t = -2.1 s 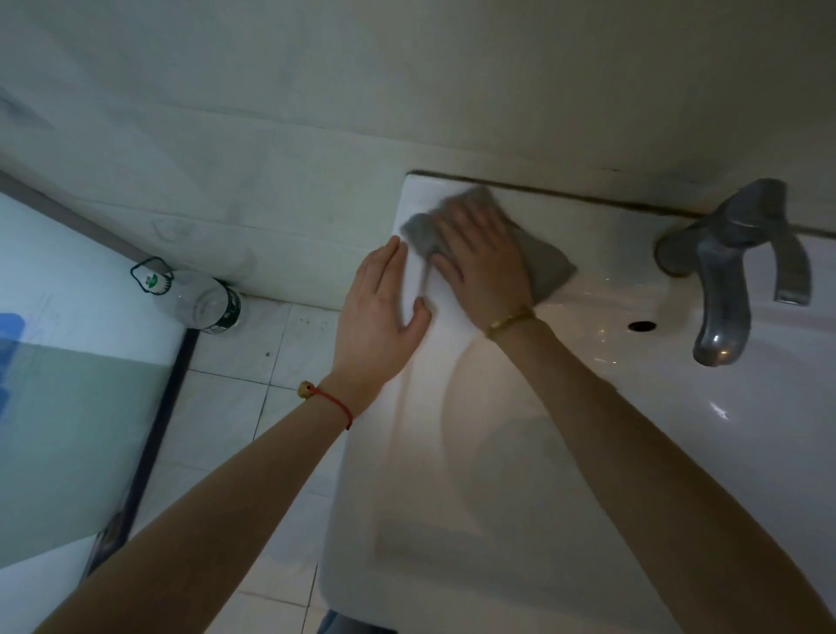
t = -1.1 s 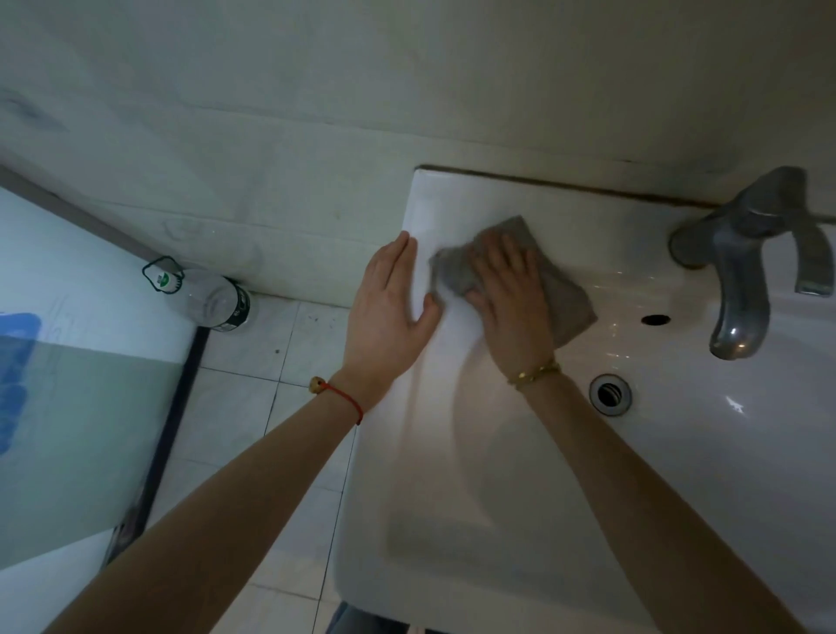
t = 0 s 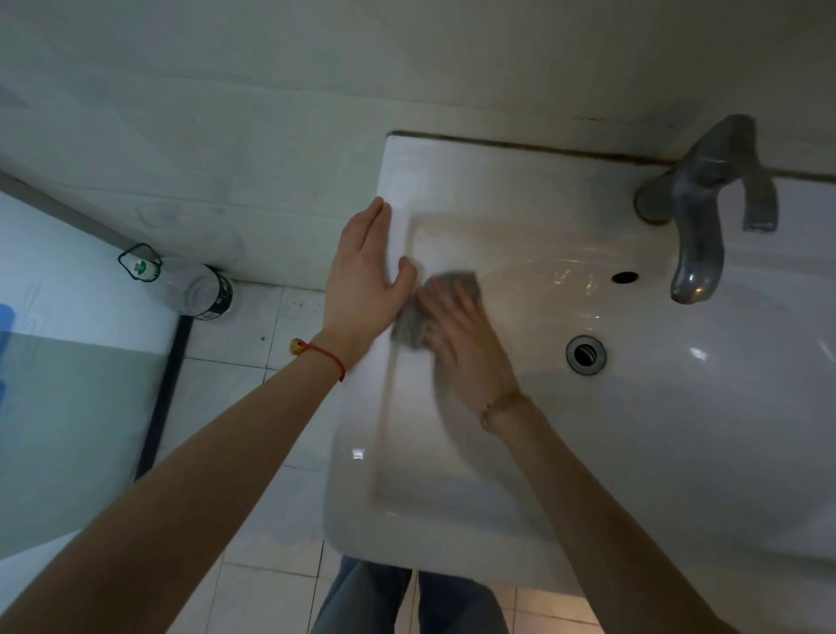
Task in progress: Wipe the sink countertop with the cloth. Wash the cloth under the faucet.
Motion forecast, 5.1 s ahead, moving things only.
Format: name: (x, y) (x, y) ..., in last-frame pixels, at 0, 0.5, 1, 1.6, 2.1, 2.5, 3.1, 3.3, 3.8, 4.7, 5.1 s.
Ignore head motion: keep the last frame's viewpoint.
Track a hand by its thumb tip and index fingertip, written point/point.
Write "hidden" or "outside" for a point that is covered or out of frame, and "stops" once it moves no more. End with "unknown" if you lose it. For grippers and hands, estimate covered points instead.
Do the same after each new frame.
gray cleaning cloth: (434, 306) (455, 433) (559, 484) outside (756, 374) (660, 351) (647, 321) (649, 323) (618, 338) (629, 345) (629, 344)
chrome faucet lever handle: (750, 170) (750, 170) (750, 170) (750, 170) (750, 170) (750, 170) (754, 167) (762, 158) (737, 164) stops
left hand: (402, 253)/(378, 204) (405, 258)/(379, 211) (399, 360)/(397, 320) (571, 463)/(575, 435) (769, 358)/(755, 371) (686, 341)/(649, 362) (658, 322)/(623, 338) (662, 322)/(628, 339) (602, 287)/(608, 316) (625, 294)/(626, 324) (617, 306)/(623, 313)
right hand: (434, 331)/(418, 296) (442, 450)/(421, 419) (552, 503)/(542, 450) outside (767, 352)/(781, 322) (782, 267)/(761, 270) (769, 180)/(774, 216) (778, 166)/(794, 202) (631, 305)/(642, 274) (635, 317)/(627, 325) (624, 311)/(598, 322)

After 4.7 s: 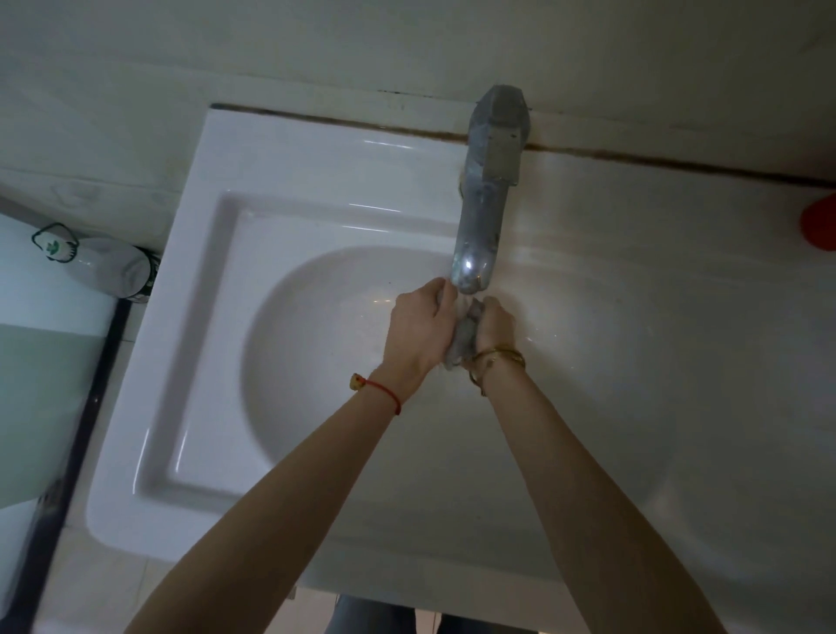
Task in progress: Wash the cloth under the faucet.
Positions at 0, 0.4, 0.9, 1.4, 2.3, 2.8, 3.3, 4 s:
gray cleaning cloth: (462, 335) (461, 334) (458, 327) (455, 326) (464, 319) (444, 290) (457, 328) (435, 293)
left hand: (452, 281)/(452, 312) (445, 294)/(450, 300) (439, 284)/(444, 321) (454, 298)/(455, 304) (456, 271)/(466, 285) (475, 284)/(465, 283) (440, 281)/(443, 289) (450, 274)/(444, 299)
right hand: (480, 306)/(465, 314) (459, 299)/(440, 310) (485, 293)/(476, 322) (471, 296)/(466, 307) (492, 291)/(480, 326) (483, 276)/(454, 317) (474, 301)/(467, 325) (464, 291)/(444, 320)

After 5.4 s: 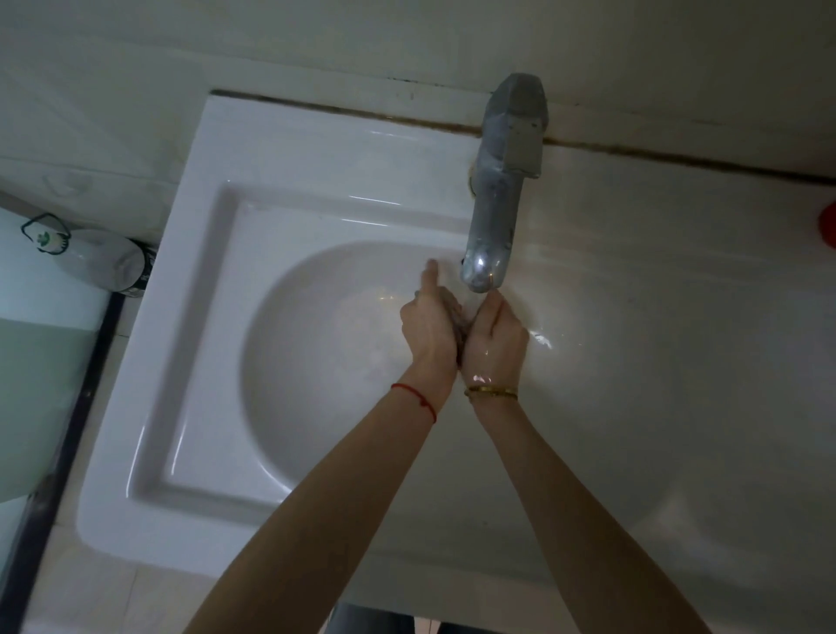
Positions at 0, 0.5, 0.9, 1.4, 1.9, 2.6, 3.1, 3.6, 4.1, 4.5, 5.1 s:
gray cleaning cloth: (458, 327) (475, 324) (468, 304) (444, 299) (442, 300) (467, 334) (466, 349) (479, 366) (460, 333) (462, 339) hidden
chrome faucet lever handle: (525, 125) (525, 125) (525, 125) (525, 125) (525, 125) (525, 125) (517, 135) (509, 142) stops
left hand: (438, 268)/(454, 314) (452, 268)/(477, 291) (493, 283)/(485, 290) (454, 284)/(457, 310) (468, 278)/(470, 293) (461, 296)/(456, 304) (465, 307)/(456, 312) (477, 303)/(472, 330) (482, 300)/(476, 345) (458, 335)/(465, 353) (446, 368)/(437, 373)
right hand: (496, 294)/(476, 326) (490, 281)/(449, 284) unknown

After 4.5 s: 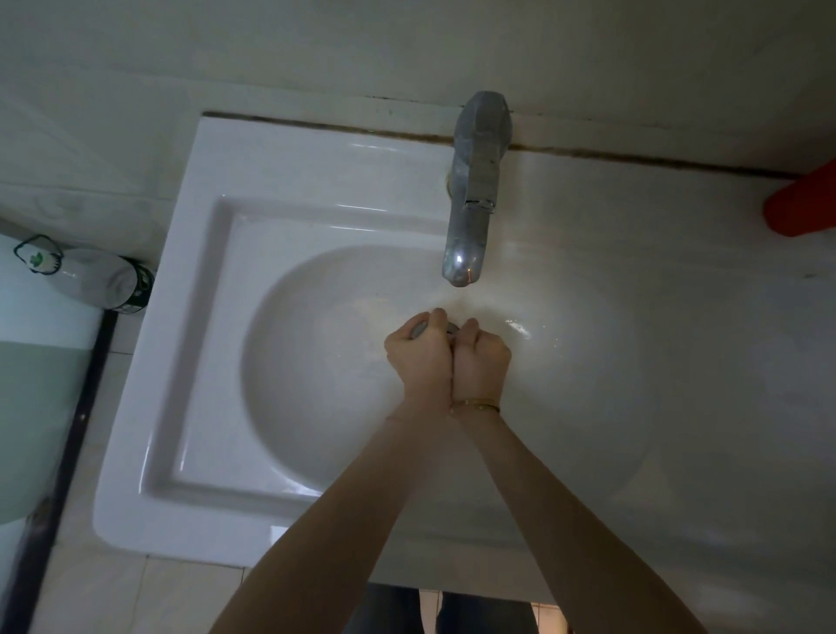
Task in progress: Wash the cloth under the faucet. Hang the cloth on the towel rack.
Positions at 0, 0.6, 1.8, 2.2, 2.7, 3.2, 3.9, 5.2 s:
gray cleaning cloth: (448, 332) hidden hidden (487, 402) (331, 503) outside outside outside
left hand: (445, 328)/(450, 343) (435, 361)/(427, 364) (443, 378)/(442, 375) (486, 369)/(487, 370) (255, 521)/(275, 477) outside outside unknown
right hand: (474, 321)/(449, 356) (456, 331)/(452, 361) (450, 357)/(464, 377) (495, 370)/(500, 381) (377, 422)/(363, 451) outside outside unknown

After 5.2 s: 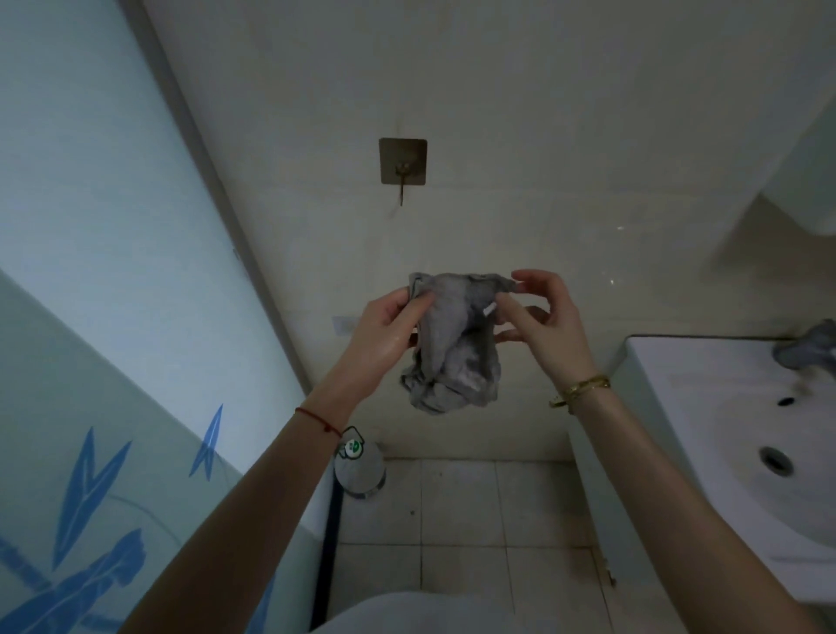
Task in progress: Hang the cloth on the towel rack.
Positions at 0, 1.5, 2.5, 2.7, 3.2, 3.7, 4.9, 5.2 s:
gray cleaning cloth: (455, 340) (481, 331) (477, 328) (506, 325) (563, 278) (565, 265) hidden hidden
left hand: (428, 295)/(441, 308) (435, 239)/(457, 223) (512, 172)/(520, 152) (496, 273)/(503, 245) (508, 252)/(487, 261) (420, 205)/(426, 191) unknown
right hand: (500, 298)/(513, 282) (535, 266)/(542, 240) (523, 176)/(531, 178) (527, 175)/(527, 183) (624, 83)/(616, 111) outside unknown

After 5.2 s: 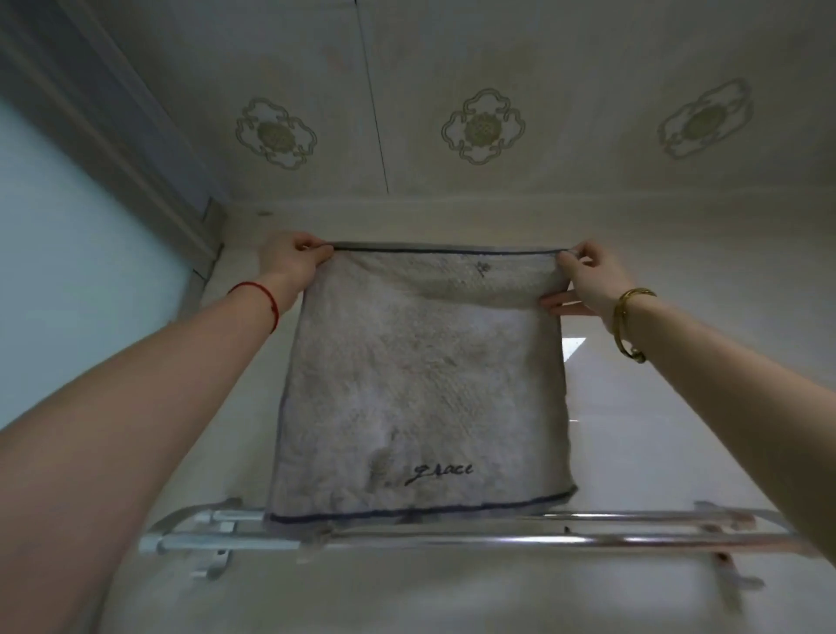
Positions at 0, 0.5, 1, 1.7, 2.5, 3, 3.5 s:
gray cleaning cloth: (428, 379) (443, 392) (460, 440) (464, 491) outside outside outside
left hand: (327, 250)/(323, 252) (345, 278)/(344, 277) (328, 304)/(326, 303) (309, 332)/(301, 330) outside outside outside
right hand: (558, 255)/(561, 262) (589, 264)/(590, 273) (604, 281)/(606, 285) (608, 328)/(617, 339) outside outside outside

